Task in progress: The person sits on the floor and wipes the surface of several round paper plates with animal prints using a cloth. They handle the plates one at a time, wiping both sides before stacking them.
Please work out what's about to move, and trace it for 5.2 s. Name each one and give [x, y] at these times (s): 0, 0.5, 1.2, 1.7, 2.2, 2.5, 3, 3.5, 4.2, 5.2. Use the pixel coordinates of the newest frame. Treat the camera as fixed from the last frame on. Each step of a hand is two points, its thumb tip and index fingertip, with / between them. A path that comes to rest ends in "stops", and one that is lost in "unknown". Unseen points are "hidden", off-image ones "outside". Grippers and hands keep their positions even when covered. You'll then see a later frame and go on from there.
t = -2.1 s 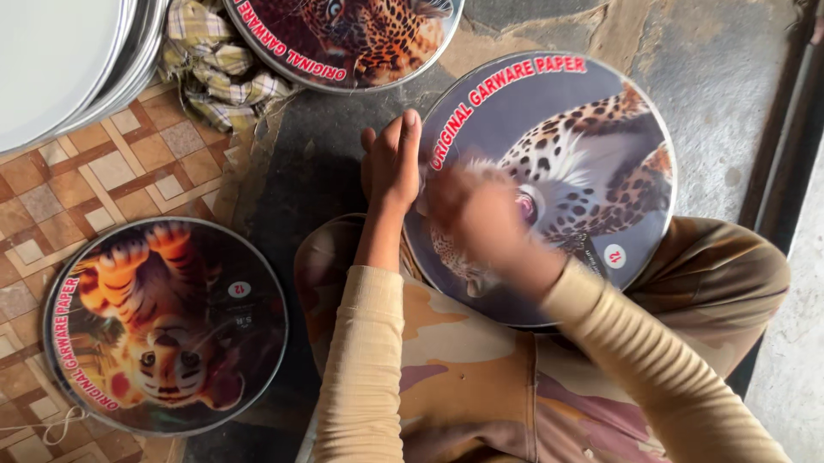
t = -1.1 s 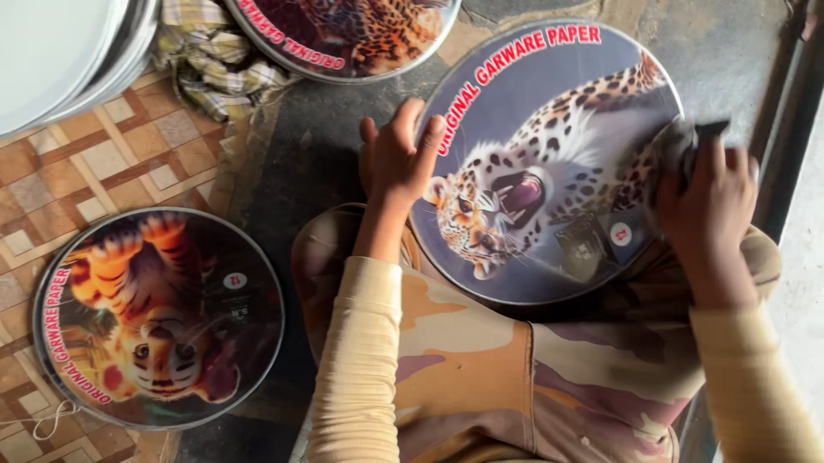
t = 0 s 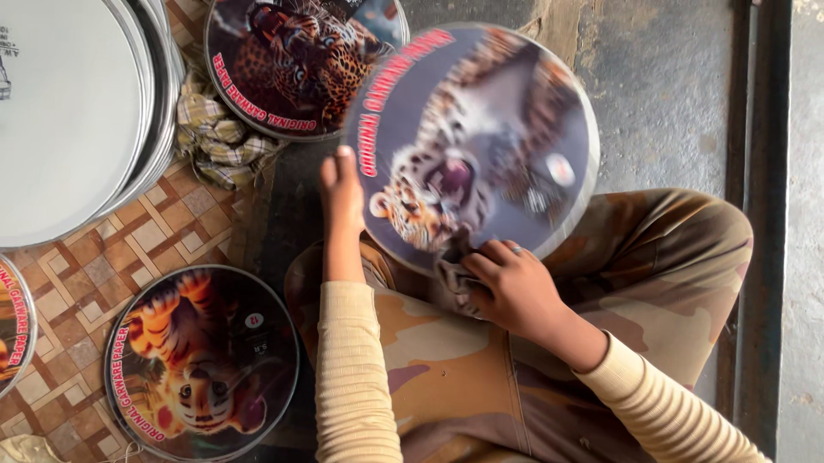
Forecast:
leopard print round plate: [470, 152] [300, 65] [316, 32] stops
tiger cub print round plate: [202, 363] [202, 363] [202, 363] [202, 363] [190, 349] [318, 320] [405, 274] [394, 256] [446, 191] [514, 190]
small gray wiping cloth: [457, 277] [462, 273] [465, 271] [457, 271] [465, 271] [474, 272] [478, 247] [455, 261] [435, 323] [401, 133]
left hand: [342, 147]/[346, 150] [342, 146]/[338, 144] [386, 142]/[359, 114] [312, 364]/[269, 342] [250, 365]/[227, 346] [362, 329]/[354, 312] [509, 347]/[505, 340] [311, 262]/[280, 279] [312, 162]/[319, 166] [371, 160]/[389, 147]
right hand: [473, 296]/[465, 263] [479, 295]/[470, 265] [481, 292]/[475, 265] [478, 300]/[463, 273] [484, 297]/[470, 270] [489, 291]/[489, 267] [497, 269]/[489, 246] [480, 289]/[459, 258] [468, 338]/[440, 326] [413, 153]/[404, 140]

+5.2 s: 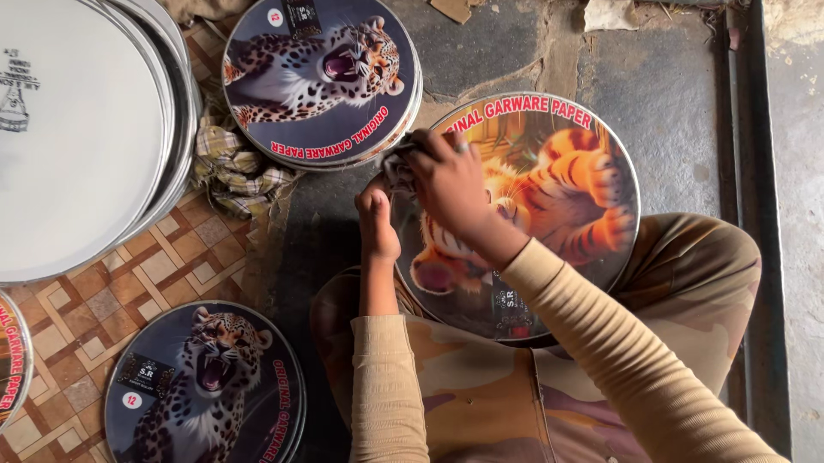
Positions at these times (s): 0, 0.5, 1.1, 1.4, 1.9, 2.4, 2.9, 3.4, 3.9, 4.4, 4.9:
tiger cub print round plate: [512, 216] [520, 229] [520, 228] [514, 229] [514, 230] [506, 220] [505, 210] [507, 211] [509, 203] [498, 188] [499, 178]
small gray wiping cloth: [402, 165] [436, 224] [443, 278] [487, 193] [549, 165] [611, 184] [576, 278] [528, 211] [441, 297] [443, 127] [592, 71]
left hand: [372, 192]/[388, 179] [389, 183]/[399, 175] [417, 167]/[404, 181] [416, 169]/[408, 187] [408, 171]/[402, 188] [398, 166]/[398, 187] [396, 168]/[390, 195] [399, 170]/[390, 195] [392, 170]/[391, 188] [349, 174]/[375, 167] [406, 171]/[389, 173]
right hand: [414, 183]/[405, 171] [450, 254]/[436, 230] [484, 280]/[467, 257] [514, 228]/[501, 197] [555, 206]/[550, 193] [598, 218]/[604, 203] [581, 286]/[582, 269] [544, 249]/[540, 240] [464, 321]/[440, 306] [468, 150]/[461, 134] [596, 102]/[592, 88]

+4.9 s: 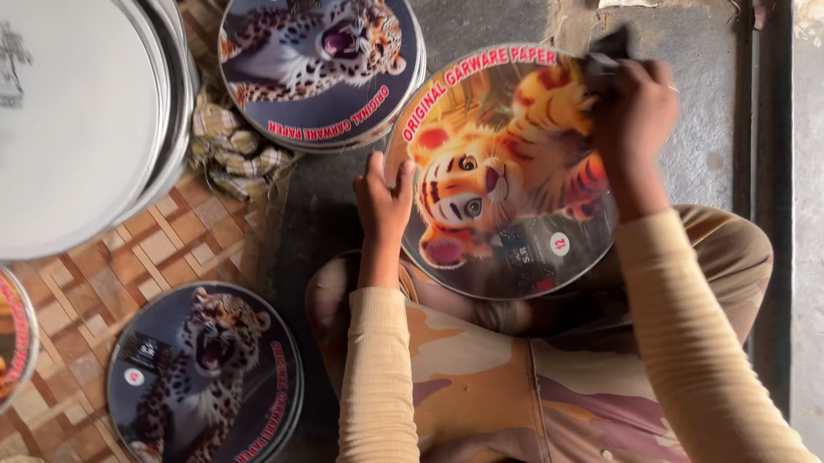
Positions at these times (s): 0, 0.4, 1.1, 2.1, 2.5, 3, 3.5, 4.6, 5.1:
tiger cub print round plate: [505, 171] [518, 182] [508, 189] [327, 62] [320, 59] [295, 61] stops
small gray wiping cloth: [605, 62] [382, 147] [586, 235] [509, 307] [509, 303] [510, 295] [515, 298] [516, 300] [511, 293]
left hand: [409, 162]/[391, 163] [407, 170]/[396, 163] [406, 160]/[396, 174] [332, 144]/[328, 144] [323, 145]/[318, 144] [291, 181]/[285, 176] [312, 358]/[264, 367] [232, 312]/[194, 301] [161, 393]/[105, 460]
right hand: [607, 94]/[604, 79] [411, 158]/[390, 145] [583, 263]/[592, 245] [533, 333]/[509, 300] [536, 327]/[512, 300] [538, 319]/[513, 293] [544, 318]/[517, 291] [541, 324]/[515, 295] [539, 312]/[514, 283]

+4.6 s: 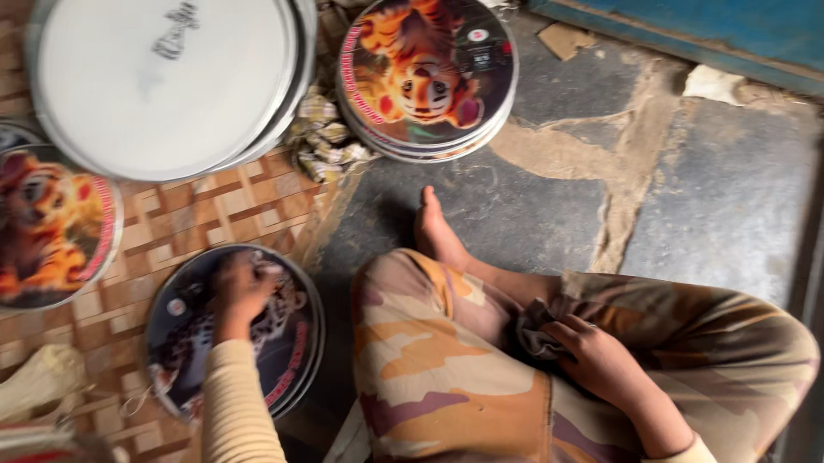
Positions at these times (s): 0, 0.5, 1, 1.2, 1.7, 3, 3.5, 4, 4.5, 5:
leopard print round plate: [232, 334] [232, 334] [242, 317] [227, 255] [437, 167] [556, 230] [565, 234] [571, 223] stops
small gray wiping cloth: [541, 329] [537, 322] [540, 318] [540, 320] [540, 335] [460, 290] [438, 278] [521, 139] [618, 135] [669, 162]
left hand: [275, 268]/[246, 249] [187, 324]/[120, 369] [158, 323]/[144, 353] [94, 265]/[110, 281] [243, 135]/[246, 142] [460, 165]/[458, 176] [464, 167]/[466, 181] [461, 176]/[463, 186] [466, 176]/[460, 185] [481, 170]/[465, 180]
right hand: [559, 358]/[541, 323] [560, 347]/[542, 313] [559, 345]/[542, 313] [560, 348]/[544, 315] [557, 370]/[541, 334] [478, 298]/[467, 280] [446, 286]/[441, 267] [518, 188]/[526, 172] [592, 195]/[605, 177] [651, 204]/[663, 199]

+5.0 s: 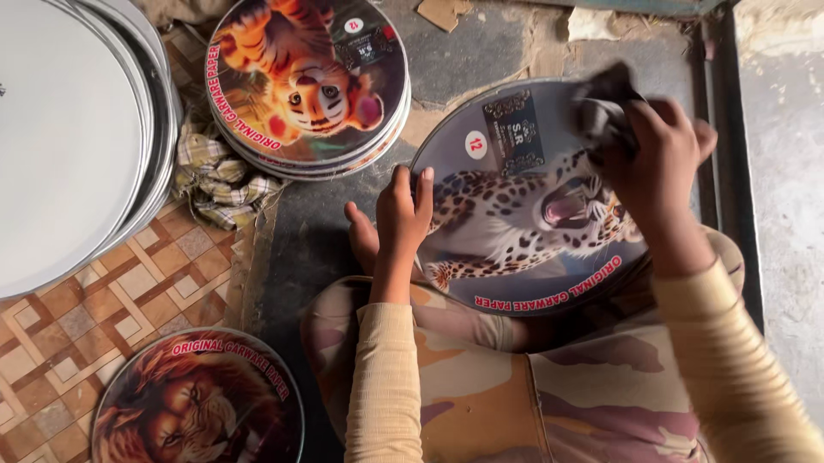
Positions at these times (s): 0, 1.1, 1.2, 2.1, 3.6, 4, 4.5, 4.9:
leopard print round plate: [534, 197] [546, 199] [544, 188] [546, 203] [424, 135] [307, 82] [309, 64] [309, 64]
small gray wiping cloth: [603, 109] [632, 210] [558, 271] [527, 145] [511, 317] [506, 307] [506, 306] [516, 315]
left hand: [428, 168]/[414, 182] [424, 170]/[408, 186] [424, 169]/[410, 185] [434, 173]/[413, 193] [325, 179]/[336, 179] [329, 155]/[339, 155] [359, 150]/[319, 141] [317, 379]/[247, 379]
right hand: [597, 154]/[606, 146] [631, 231]/[639, 215] [567, 280]/[567, 272] [536, 166]/[543, 170] [539, 342]/[514, 314] [533, 330]/[507, 305] [533, 330]/[507, 303] [546, 334]/[516, 306]

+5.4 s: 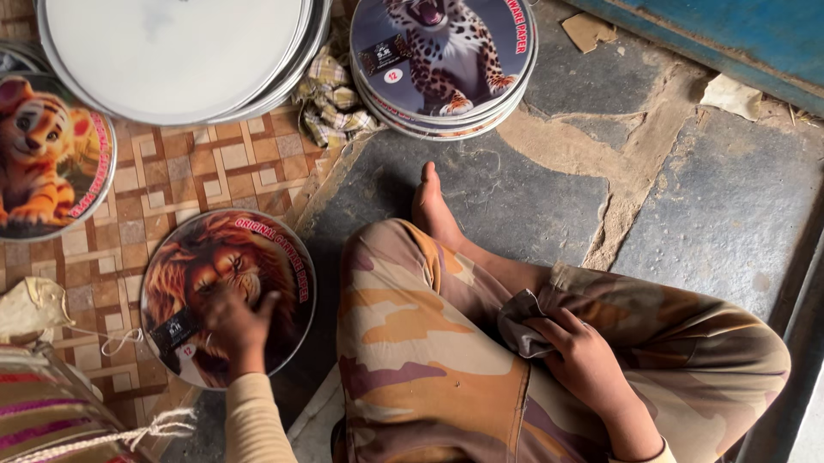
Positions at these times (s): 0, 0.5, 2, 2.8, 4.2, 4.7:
lion print round plate: [228, 298] [228, 298] [266, 267] [590, 192] [584, 248] [586, 250]
small gray wiping cloth: [523, 323] [526, 317] [521, 317] [605, 322] [574, 145] [656, 133]
left hand: [278, 295]/[219, 281] [221, 314]/[154, 361] [195, 251]/[183, 261] [456, 149]/[453, 177] [496, 182]/[497, 187] [512, 186]/[493, 183]
right hand: [548, 354]/[529, 322] [548, 348]/[531, 314] [543, 345]/[524, 310] [605, 336]/[611, 319] [580, 178]/[605, 150] [630, 190]/[641, 170]

